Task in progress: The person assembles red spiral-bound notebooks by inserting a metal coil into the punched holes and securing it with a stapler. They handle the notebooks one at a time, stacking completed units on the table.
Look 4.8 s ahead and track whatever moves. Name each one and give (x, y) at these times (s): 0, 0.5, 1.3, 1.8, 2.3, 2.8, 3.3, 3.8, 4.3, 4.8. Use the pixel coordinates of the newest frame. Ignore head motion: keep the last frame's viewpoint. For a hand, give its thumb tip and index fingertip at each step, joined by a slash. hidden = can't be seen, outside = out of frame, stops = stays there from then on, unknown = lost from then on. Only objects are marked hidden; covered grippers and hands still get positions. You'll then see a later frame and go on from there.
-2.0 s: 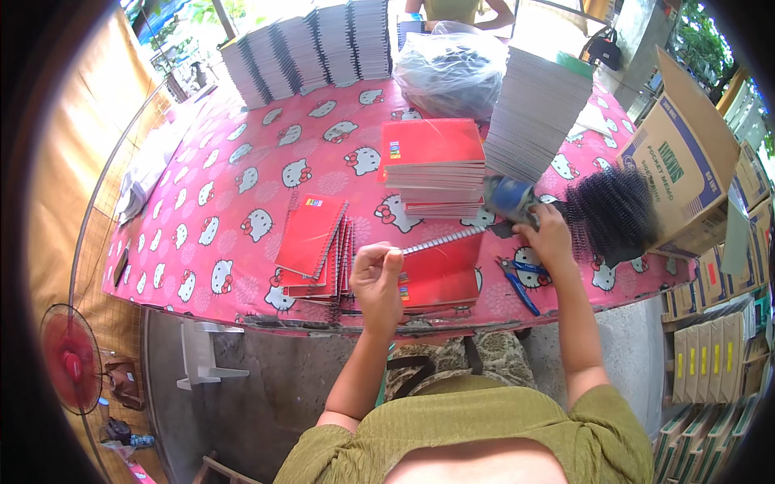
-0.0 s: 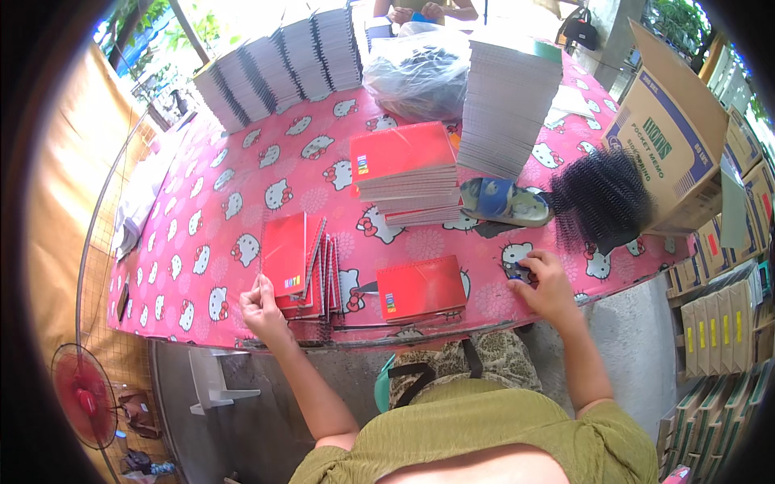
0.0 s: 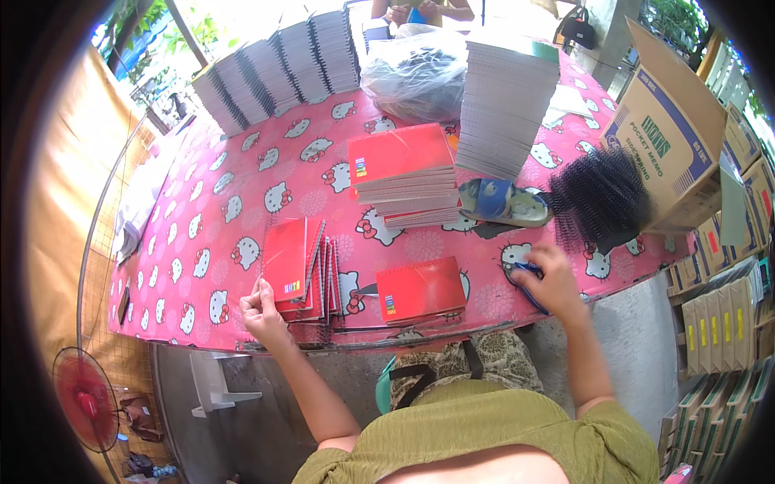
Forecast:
blue slide sandal: (504, 203) (504, 203) (504, 203) (504, 203) (504, 203) (502, 200) (550, 203) (515, 242) (480, 244) (526, 179)
black spiral coil: hidden hidden (485, 277) (483, 286) (484, 294) (491, 296) (487, 299) (485, 307) (448, 282) (439, 269)
left hand: (261, 282)/(260, 294) (434, 274)/(428, 253) (443, 288)/(436, 279) (442, 294)/(440, 282) (442, 296)/(440, 284) (445, 302)/(430, 287) (444, 301)/(428, 290) (448, 299)/(427, 261) (401, 288)/(385, 263) (397, 291)/(387, 277)
right hand: (529, 263)/(534, 250) (551, 191)/(552, 185) (476, 282)/(472, 270) (464, 289)/(468, 278) (453, 291)/(464, 286) (521, 221)/(530, 202) (530, 220)/(529, 209) (490, 260)/(489, 236) (457, 264)/(453, 235) (504, 212)/(510, 193)

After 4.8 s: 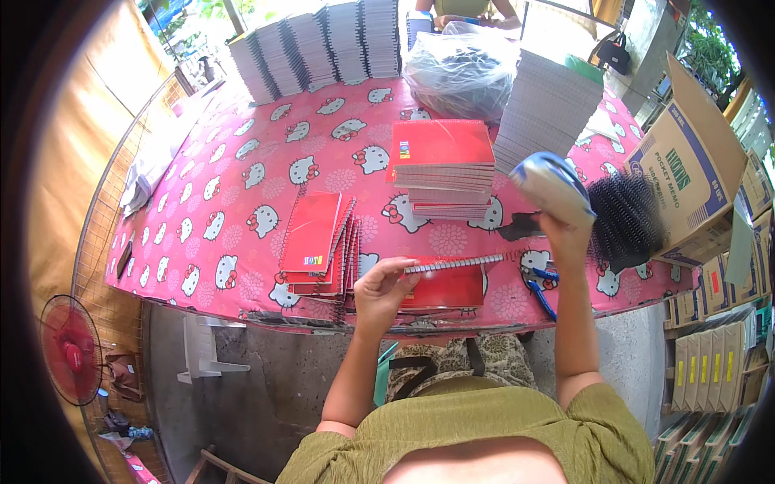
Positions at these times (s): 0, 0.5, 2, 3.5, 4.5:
blue slide sandal: (553, 189) (530, 205) stops
red notebook: (446, 271) (432, 270) (312, 240) (311, 233) (311, 233)
black spiral coil: (460, 263) (459, 268) (336, 239) stops
left hand: (416, 279)/(408, 264) (446, 304)/(438, 298) (339, 205)/(340, 176) (462, 284)/(455, 273) (455, 289)/(454, 275)
right hand: (528, 216)/(537, 200) (528, 287)/(539, 263) (580, 216)/(591, 212) (502, 284)/(493, 273) (471, 290)/(482, 281)

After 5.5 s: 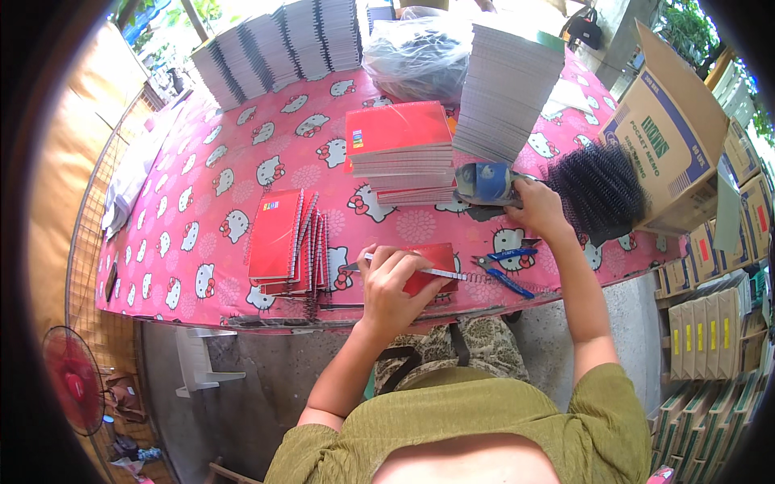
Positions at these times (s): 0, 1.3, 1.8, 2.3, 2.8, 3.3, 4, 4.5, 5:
blue slide sandal: (494, 185) (441, 223) (503, 160) (494, 184) stops
blue-handled cutting pliers: (500, 267) (500, 267) (500, 267) (498, 266) (450, 286) (435, 300) (485, 266) stops
red notebook: (420, 276) (424, 263) (432, 251) (438, 248) (416, 240) (380, 235) (276, 241) stops
red notebook: (434, 254) (434, 254) (434, 254) (434, 254) (434, 254) (434, 254) (434, 254) (420, 271) (418, 267)
black spiral coil: (499, 283) (438, 257) (434, 240) (440, 233) (427, 222) (387, 225) (300, 236) stops
left hand: (443, 281)/(427, 265) (398, 259)/(387, 236) (401, 259)/(393, 241) (412, 246)/(401, 231) (417, 256)/(404, 256) (363, 262)/(343, 281) (258, 263)/(243, 249) (424, 249)/(417, 233) (424, 258)/(415, 247)
right hand: (510, 205)/(519, 188) (460, 241)/(453, 213) (507, 195)/(526, 177) (502, 282)/(516, 252) (456, 305)/(466, 262) (459, 299)/(443, 288) (530, 202)/(547, 190) (550, 190)/(559, 185) (555, 189)/(559, 179)

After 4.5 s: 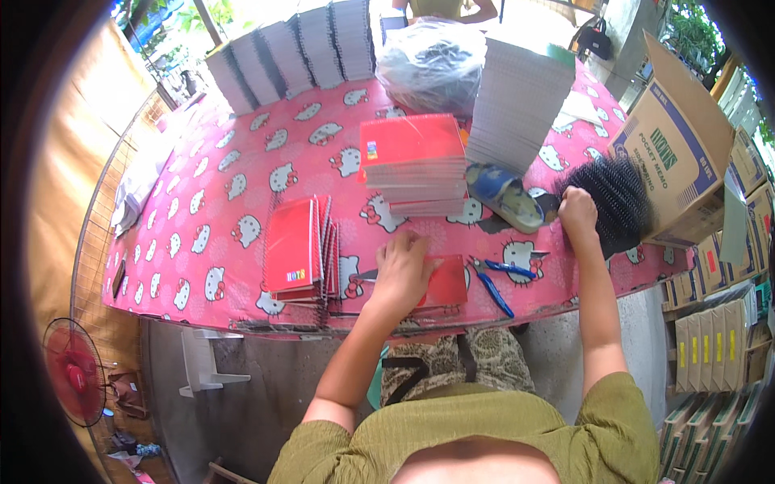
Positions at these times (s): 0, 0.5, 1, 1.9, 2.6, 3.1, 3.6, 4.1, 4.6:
blue slide sandal: (504, 197) (504, 197) (504, 197) (504, 197) (504, 197) (562, 227) (515, 262) (443, 250) (491, 173)
red notebook: (430, 282) (428, 278) (430, 283) (423, 286) (423, 291) (431, 286) (425, 282) (426, 286) (431, 265)
black spiral coil: hidden (564, 219) (496, 270) (481, 288) (491, 292) (498, 292) (467, 289) (457, 290) (433, 250)
left hand: (434, 260)/(427, 244) (434, 269)/(426, 258) (445, 284)/(437, 274) (441, 289)/(438, 277) (440, 293)/(439, 279) (448, 291)/(436, 274) (444, 288)/(427, 252) (398, 279)/(389, 257) (398, 273)/(389, 262)
right hand: (559, 203)/(568, 198) (564, 201)/(568, 192) (494, 282)/(490, 265) (459, 293)/(465, 276) (475, 262)/(480, 255) (523, 238)/(521, 216) (492, 266)/(478, 236) (470, 252)/(465, 230) (494, 199)/(510, 180)

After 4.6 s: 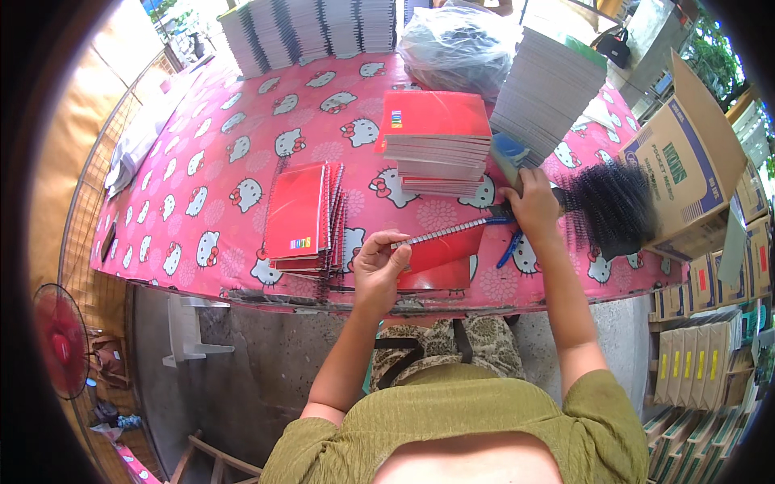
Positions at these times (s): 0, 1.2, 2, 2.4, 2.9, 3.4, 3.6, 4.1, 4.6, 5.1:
blue-handled cutting pliers: (506, 240) (469, 301) (524, 270) stops
red notebook: (441, 246) (438, 249) (299, 212) (305, 207) stops
red notebook: (436, 276) (436, 276) (436, 276) (439, 262) (445, 257) (445, 260) (443, 256) (440, 258) (439, 262) (440, 269)
black spiral coil: (443, 231) (453, 248) (327, 211) stops
black spiral coil: hidden hidden hidden (573, 218) (518, 241) (499, 265) (493, 262) (490, 264) (491, 265) (511, 275)
left hand: (406, 250)/(398, 239) (434, 284)/(436, 276) (320, 180)/(322, 157) (441, 248)/(444, 234) (444, 253)/(441, 239) (458, 265)/(451, 255) (454, 262)/(450, 252) (450, 266)/(451, 251) (452, 269)/(453, 254) (453, 275)/(452, 254)
right hand: (507, 187)/(524, 170) (466, 315)/(467, 294) (562, 203)/(569, 198) (582, 184)/(583, 175) (515, 245)/(516, 230) (490, 270)/(489, 256) (487, 266)/(485, 256) (469, 267)/(476, 251) (468, 266)/(474, 257) (515, 180)/(529, 166)

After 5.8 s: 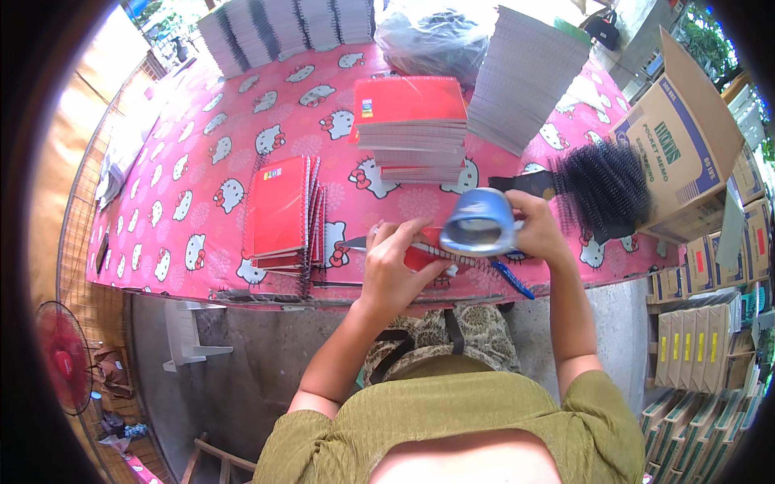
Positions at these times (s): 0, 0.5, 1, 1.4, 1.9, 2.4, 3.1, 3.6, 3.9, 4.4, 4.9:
blue slide sandal: (481, 224) (480, 212) (504, 150) (499, 154) stops
blue-handled cutting pliers: (511, 276) (511, 276) (511, 276) (508, 255) (460, 291) (492, 257) (512, 272) stops
red notebook: (423, 255) (427, 256) (436, 253) (409, 239) (417, 242) (325, 217) (275, 202) stops
red notebook: (421, 274) (421, 274) (421, 274) (421, 274) (421, 274) (421, 274) (421, 274) (417, 256) (420, 246) (420, 260) (420, 256)
black spiral coil: (467, 260) (441, 251) (441, 239) (434, 237) (437, 237) (292, 204) (300, 199) stops
black spiral coil: hidden hidden hidden hidden hidden hidden (565, 210) (509, 226) (488, 239) (486, 259) (484, 261)
left hand: (442, 262)/(430, 224) (409, 252)/(388, 214) (406, 250)/(395, 235) (418, 274)/(416, 269) (421, 274)/(421, 266) (282, 246)/(274, 259) (378, 235)/(380, 214) (420, 247)/(414, 224) (426, 249)/(428, 231) (446, 261)/(436, 254) (435, 261)/(430, 245)
right hand: (494, 238)/(490, 212) (466, 229)/(467, 212) (512, 192)/(526, 171) (502, 272)/(520, 241) (456, 306)/(464, 275) (480, 276)/(492, 254) (564, 180)/(571, 177) (504, 231)/(502, 217) (484, 246)/(479, 227) (480, 264)/(472, 250) (464, 265)/(473, 249)

